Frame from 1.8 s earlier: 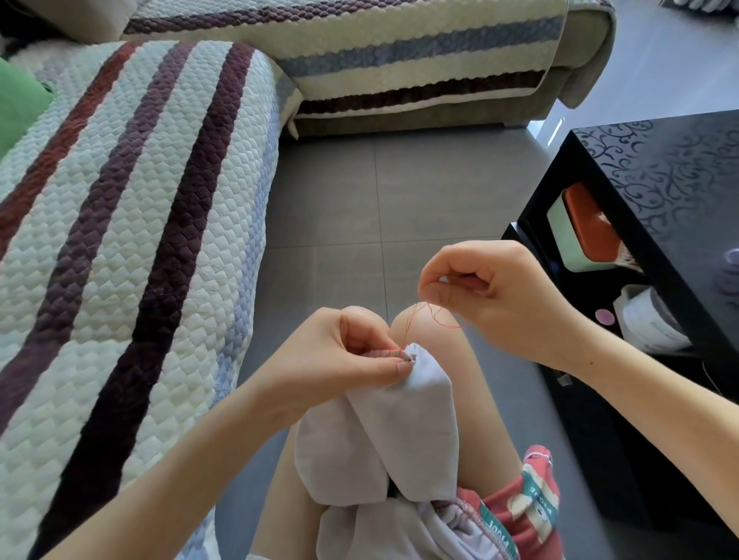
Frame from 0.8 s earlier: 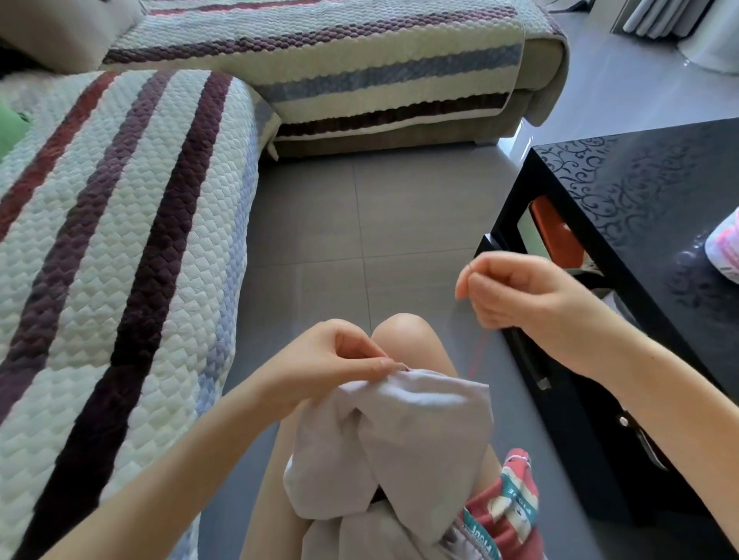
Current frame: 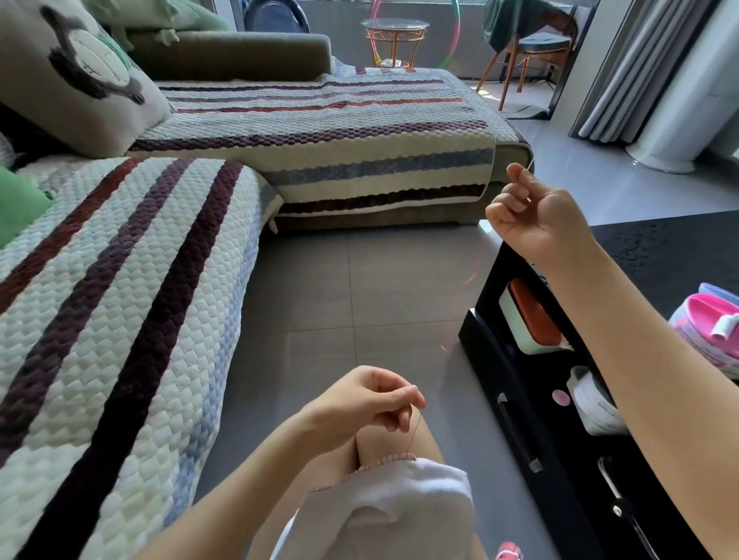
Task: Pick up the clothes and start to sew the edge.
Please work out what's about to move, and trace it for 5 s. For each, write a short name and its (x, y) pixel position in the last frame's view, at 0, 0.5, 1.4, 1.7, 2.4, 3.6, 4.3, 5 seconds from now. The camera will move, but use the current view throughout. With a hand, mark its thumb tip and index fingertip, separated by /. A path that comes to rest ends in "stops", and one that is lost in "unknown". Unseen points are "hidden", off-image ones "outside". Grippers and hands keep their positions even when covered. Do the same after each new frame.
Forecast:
pale garment with red patterned part: (393, 517) (390, 519) (385, 545) (383, 557) (386, 557) outside outside (380, 547)
sewing needle with red thread: (527, 170) (518, 190) (458, 283) (426, 417) (412, 463) (401, 457) (483, 382) (400, 377)
left hand: (415, 394)/(422, 410) (424, 391)/(424, 416) (397, 415)/(366, 463) (414, 463)/(406, 477) (402, 476)/(411, 477) (407, 451)/(412, 461) (410, 442)/(401, 440) (393, 354)/(385, 369)
right hand: (509, 178)/(510, 172) (503, 197)/(501, 193) (456, 282)/(445, 293) (425, 418)/(418, 425) (418, 457)/(415, 469) (404, 450)/(400, 446) (470, 379)/(470, 389) (401, 376)/(403, 387)

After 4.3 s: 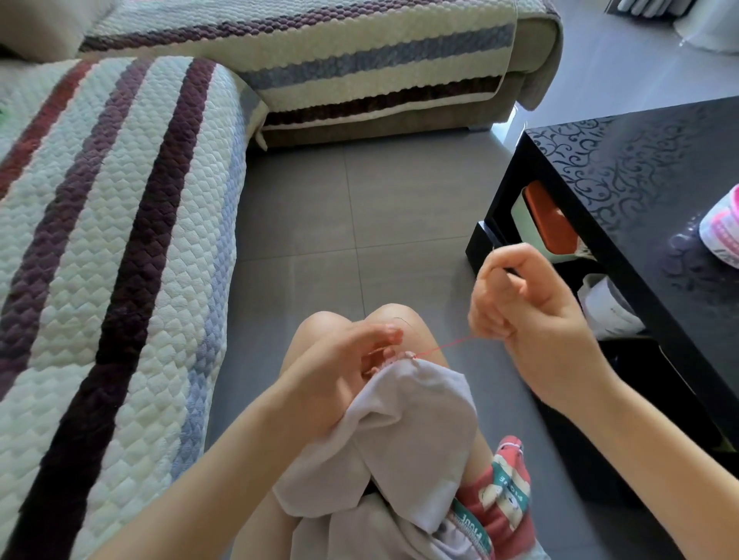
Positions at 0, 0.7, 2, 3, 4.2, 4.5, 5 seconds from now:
pale garment with red patterned part: (389, 462) (382, 442) (383, 454) (379, 466) (380, 453) stops
sewing needle with red thread: (499, 272) (402, 278) hidden (403, 326) (434, 198) (474, 106) (435, 324)
left hand: (414, 343)/(404, 342) (393, 250)/(383, 266) (404, 377)/(401, 375) (403, 394)/(401, 388) (369, 254)/(373, 299) (438, 287)/(455, 307) (330, 321)/(333, 308)
right hand: (484, 270)/(483, 282) (403, 278)/(406, 288) (417, 334)/(405, 326) (402, 331)/(394, 317) (428, 206)/(429, 214) (438, 154)/(445, 154) (433, 323)/(426, 330)

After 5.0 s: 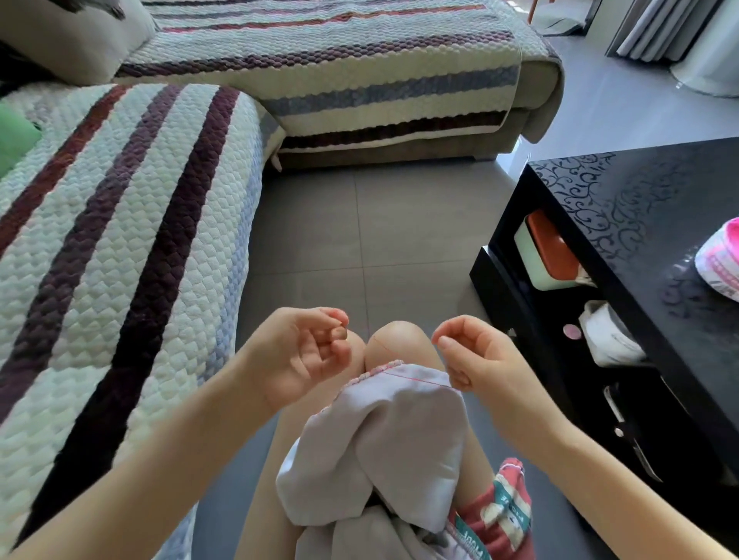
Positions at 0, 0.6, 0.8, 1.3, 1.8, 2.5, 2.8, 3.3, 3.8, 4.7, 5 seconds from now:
pale garment with red patterned part: (385, 468) (385, 468) (383, 463) (385, 463) (387, 461) (388, 464) (389, 463) (392, 450) (390, 454) (390, 462) (390, 464)
sewing needle with red thread: (440, 341) (395, 336) (405, 321) (429, 331) (509, 290) (462, 383) (474, 374) (528, 321) hidden hidden (498, 382)
left hand: (342, 334)/(346, 322) (373, 336)/(374, 328) (388, 334)/(384, 338) (415, 363)/(386, 362) (412, 369)/(393, 366) (404, 362)/(394, 359) (425, 365)/(408, 365) (422, 349)/(428, 359) (428, 355)/(428, 360) (450, 356)/(430, 368) (445, 363)/(427, 375)
right hand: (438, 340)/(432, 346) (392, 340)/(398, 345) (423, 321)/(422, 327) (432, 313)/(426, 318) (511, 298)/(508, 298) (439, 384)/(450, 397) (449, 378)/(460, 390) (527, 343)/(530, 341) (458, 337)/(450, 323) (437, 356)/(440, 360) (450, 360)/(454, 363)

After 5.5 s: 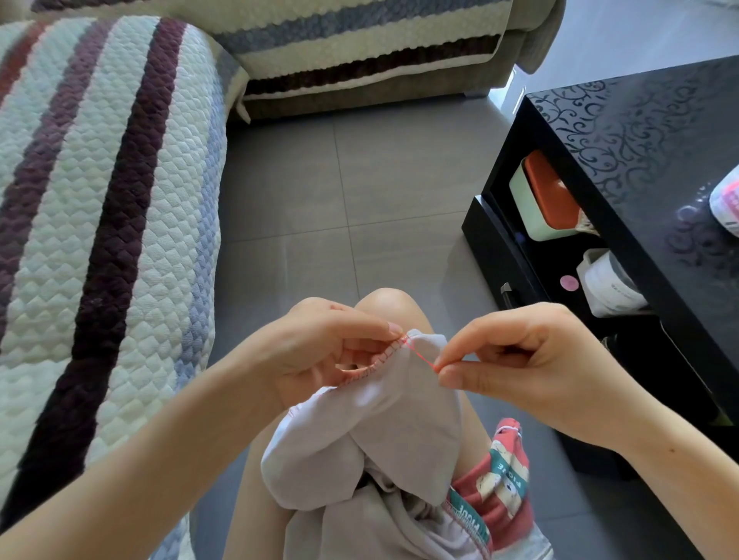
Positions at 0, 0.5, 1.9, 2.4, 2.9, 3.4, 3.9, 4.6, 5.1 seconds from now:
pale garment with red patterned part: (379, 450) (378, 451) (383, 452) (382, 450) (382, 448) (383, 445) (382, 447) (381, 447) (380, 435)
sewing needle with red thread: (499, 352) (501, 357) (472, 358) (465, 362) (476, 346) (479, 340) (475, 342) (464, 356) (433, 287)
left hand: (407, 352)/(390, 352) (400, 335)/(395, 349) (424, 354)/(402, 323) (412, 328)/(407, 319) (431, 348)/(424, 319) (435, 337)/(434, 344) (414, 327)/(415, 340) (415, 351)/(415, 352) (379, 308)/(388, 315)
right hand: (444, 383)/(439, 380) (443, 395)/(449, 396) (418, 364)/(428, 366) (425, 347)/(425, 358) (433, 338)/(440, 353) (437, 336)/(437, 352) (437, 347)/(444, 364) (413, 363)/(415, 365) (402, 287)/(396, 298)

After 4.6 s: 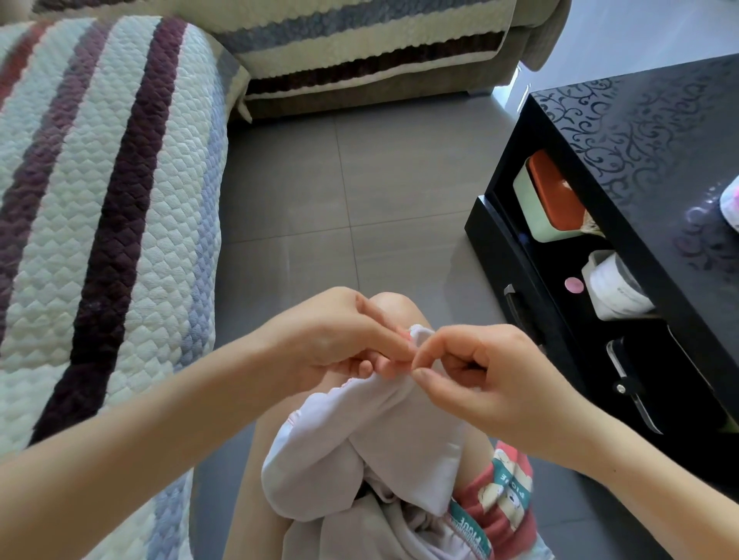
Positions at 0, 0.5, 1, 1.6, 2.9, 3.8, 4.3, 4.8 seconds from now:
pale garment with red patterned part: (379, 460) (377, 447) (376, 443) (375, 449) (382, 454) (379, 461) stops
sewing needle with red thread: (464, 367) (433, 294) (406, 316) (416, 317) (465, 280) (452, 317) (477, 376) (483, 346)
left hand: (415, 360)/(414, 361) (378, 316)/(387, 323) (407, 327)/(399, 327) (401, 337)/(396, 340) (413, 332)/(418, 345) (402, 317)/(406, 333) (388, 330)/(392, 342) (399, 335)/(398, 346)
right hand: (412, 374)/(414, 376) (402, 293)/(396, 305) (393, 330)/(388, 312) (447, 300)/(437, 301) (439, 294)/(466, 307) (419, 322)/(410, 330) (489, 388)/(468, 389) (473, 363)/(480, 359)

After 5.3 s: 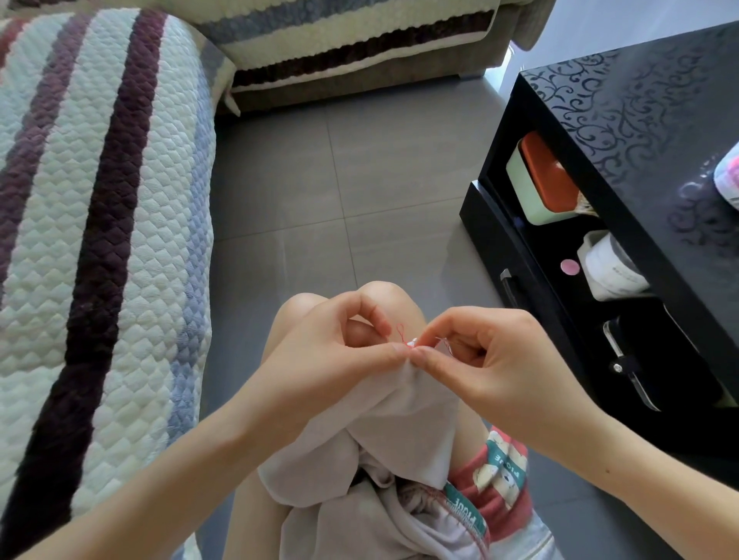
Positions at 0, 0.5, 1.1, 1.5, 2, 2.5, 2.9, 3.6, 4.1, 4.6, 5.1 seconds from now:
pale garment with red patterned part: (373, 445) (373, 443) (372, 443) (372, 442) (369, 443) (371, 447) (377, 451) (386, 454) (384, 458) (381, 458) (377, 459)
sewing needle with red thread: (445, 346) (459, 343) (458, 352) (425, 347) (441, 348) (467, 363) (451, 377) (461, 375) (468, 396) (457, 376) (459, 390)
left hand: (418, 350)/(393, 338) (402, 367)/(387, 333) (405, 367)/(388, 335) (415, 368)/(393, 336) (414, 368)/(414, 361) (404, 372)/(410, 375) (405, 380)/(391, 369) (408, 386)/(398, 345) (414, 392)/(391, 337) (416, 390)/(392, 338) (410, 374)/(382, 335)
right hand: (408, 354)/(417, 362) (435, 368)/(452, 382) (435, 372)/(437, 363) (413, 323)/(406, 351) (409, 351)/(426, 363) (430, 397)/(440, 398) (434, 404)/(436, 405) (438, 401)/(442, 406) (445, 428)/(465, 434) (416, 380)/(436, 397) (430, 406)/(458, 420)

